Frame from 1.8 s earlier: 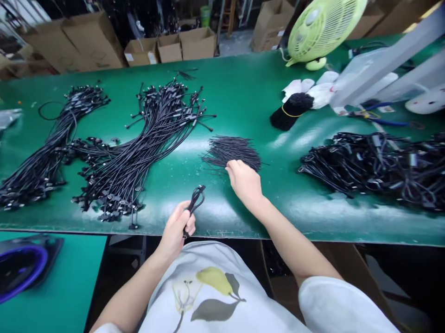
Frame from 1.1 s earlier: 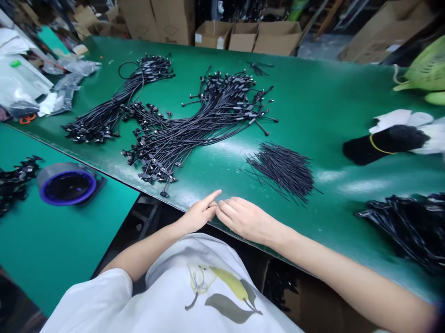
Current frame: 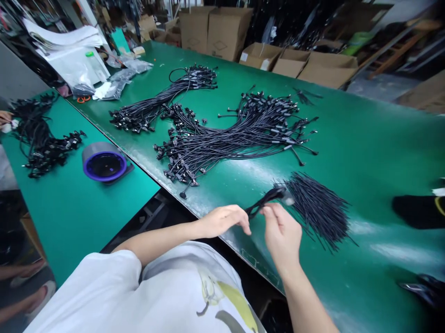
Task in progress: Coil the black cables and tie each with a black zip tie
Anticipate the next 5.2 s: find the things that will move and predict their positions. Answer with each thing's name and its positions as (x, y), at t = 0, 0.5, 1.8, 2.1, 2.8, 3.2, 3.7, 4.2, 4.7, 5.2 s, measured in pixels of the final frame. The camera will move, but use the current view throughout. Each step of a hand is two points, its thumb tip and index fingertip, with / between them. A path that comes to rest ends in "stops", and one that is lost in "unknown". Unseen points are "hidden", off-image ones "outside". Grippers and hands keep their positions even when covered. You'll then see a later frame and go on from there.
black cable: (262, 202) (251, 212) (280, 222) outside hidden hidden hidden hidden hidden hidden
black cable: hidden hidden hidden hidden hidden hidden (194, 133) (235, 105) (291, 123) (249, 215)
black zip tie: (258, 206) (247, 217) hidden hidden hidden hidden hidden hidden hidden hidden
left hand: (244, 209)/(251, 233) (250, 222)/(259, 218) (264, 217)/(267, 207) unknown
right hand: (261, 210)/(256, 217) (248, 218)/(247, 229) (285, 230)/(282, 223) outside unknown

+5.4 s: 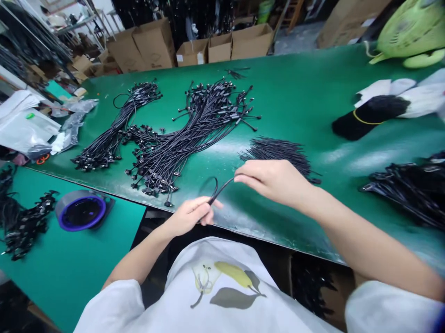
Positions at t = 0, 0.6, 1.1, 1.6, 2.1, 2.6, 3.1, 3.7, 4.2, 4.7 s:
black cable: (218, 191) (191, 167) (198, 174) (212, 199) (212, 197) (228, 222) (229, 222) (233, 219) (202, 189) (201, 184)
left hand: (209, 204)/(220, 205) (161, 186)/(170, 182) (172, 180)/(178, 173) (214, 208)/(224, 206) (208, 195)/(213, 209) (227, 226)/(235, 233) (243, 238)/(238, 234) (234, 219)/(241, 233) (206, 186)/(211, 192) (204, 182)/(209, 188)
right hand: (236, 179)/(236, 179) (266, 176)/(264, 179) (258, 201)/(256, 202) (220, 198)/(224, 204) (218, 182)/(214, 188) (215, 193)/(214, 198) (223, 185)/(222, 195) (220, 188)/(221, 194) (214, 196)/(211, 187) (210, 201)/(206, 203)

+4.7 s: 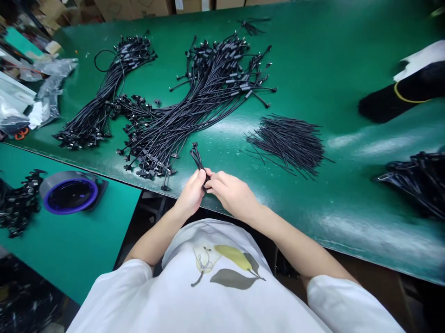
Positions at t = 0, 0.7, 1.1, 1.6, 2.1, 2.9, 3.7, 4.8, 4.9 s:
black cable: (201, 168) (223, 189) (221, 222) (231, 214) (230, 190) (235, 185) (237, 188) (233, 183) (232, 191)
left hand: (205, 166)/(210, 174) (219, 189)/(213, 202) (226, 218)/(222, 231) (231, 214)/(224, 222) (231, 193)/(228, 203) (238, 185)/(238, 185) (239, 189)/(241, 192) (225, 192)/(234, 182) (224, 195)/(234, 184)
right hand: (210, 188)/(206, 189) (215, 198)/(211, 187) (231, 222)/(239, 222) (235, 214)/(238, 216) (313, 143)/(304, 141) (313, 142)/(307, 144) (290, 167)/(294, 171) (230, 200)/(224, 196) (230, 203)/(224, 198)

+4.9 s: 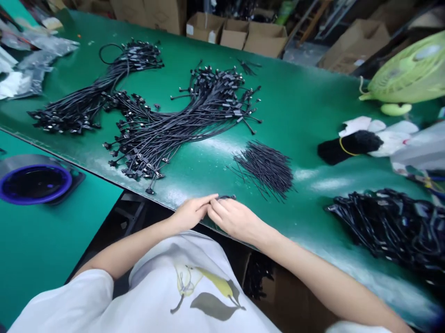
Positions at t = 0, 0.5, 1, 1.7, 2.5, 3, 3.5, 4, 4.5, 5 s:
black cable: (217, 201) (215, 192) (215, 177) (209, 190) (245, 197) hidden hidden hidden hidden hidden
black cable: hidden hidden hidden hidden hidden hidden hidden hidden (159, 59) (168, 106)
black zip tie: hidden hidden (216, 180) (210, 189) hidden hidden hidden hidden hidden hidden
left hand: (209, 204)/(218, 195) (210, 205)/(213, 185) (210, 182)/(221, 193) (212, 187)/(221, 190) (246, 205)/(243, 206) (201, 190)/(204, 186) (135, 143)/(134, 137) (144, 129)/(148, 130) (123, 133)/(131, 140) (141, 132)/(139, 132)
right hand: (214, 212)/(209, 207) (217, 197)/(215, 198) (220, 177)/(217, 185) (215, 188)/(212, 192) (241, 196)/(238, 192) outside unknown

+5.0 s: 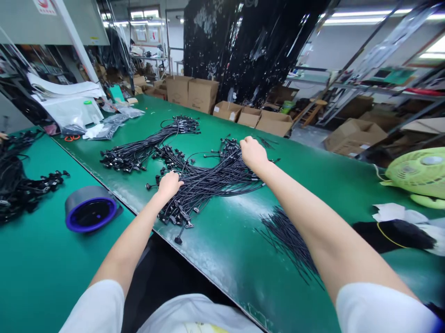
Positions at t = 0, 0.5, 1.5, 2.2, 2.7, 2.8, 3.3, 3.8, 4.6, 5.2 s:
black cable: (209, 166) (196, 153) (238, 174) (243, 234) (225, 211) (228, 212) (226, 210) (240, 237) (247, 263) (265, 284)
left hand: (181, 181)/(179, 180) (185, 170)/(186, 171) (218, 203)/(218, 206) (223, 231)/(227, 242) (192, 218)/(202, 215) (196, 221)/(206, 213) (185, 204)/(197, 203) (233, 237)/(232, 238) (253, 290)/(247, 273) (266, 283)/(267, 304)
right hand: (242, 149)/(240, 148) (218, 174)/(214, 162) unknown

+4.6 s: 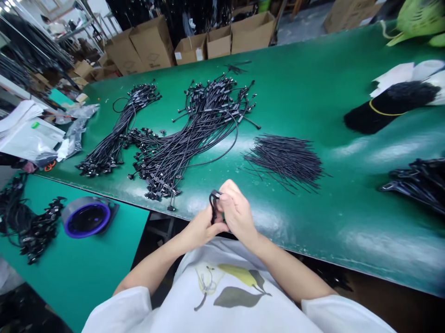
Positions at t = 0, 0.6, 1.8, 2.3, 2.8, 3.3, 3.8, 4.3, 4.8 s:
black cable: (215, 205) (231, 216) (240, 211) (238, 227) (239, 197) (232, 190) (227, 197) (214, 180) (214, 196)
black zip tie: hidden hidden hidden hidden hidden (224, 193) (218, 189) (212, 185) (211, 198)
left hand: (228, 223)/(225, 212) (233, 215)/(241, 229) (241, 214)/(239, 223) (239, 225)/(233, 234) (235, 201)/(235, 211) (233, 195)/(237, 189) (222, 201)/(228, 191) (208, 186)/(211, 175) (192, 194)/(227, 204)
right hand: (221, 193)/(221, 207) (223, 180)/(220, 185) (251, 169)/(246, 184) (242, 227)/(244, 228) (306, 167)/(304, 167) (235, 200)/(232, 202) (230, 207)/(217, 205) (215, 189)/(216, 196) (221, 198)/(217, 202)

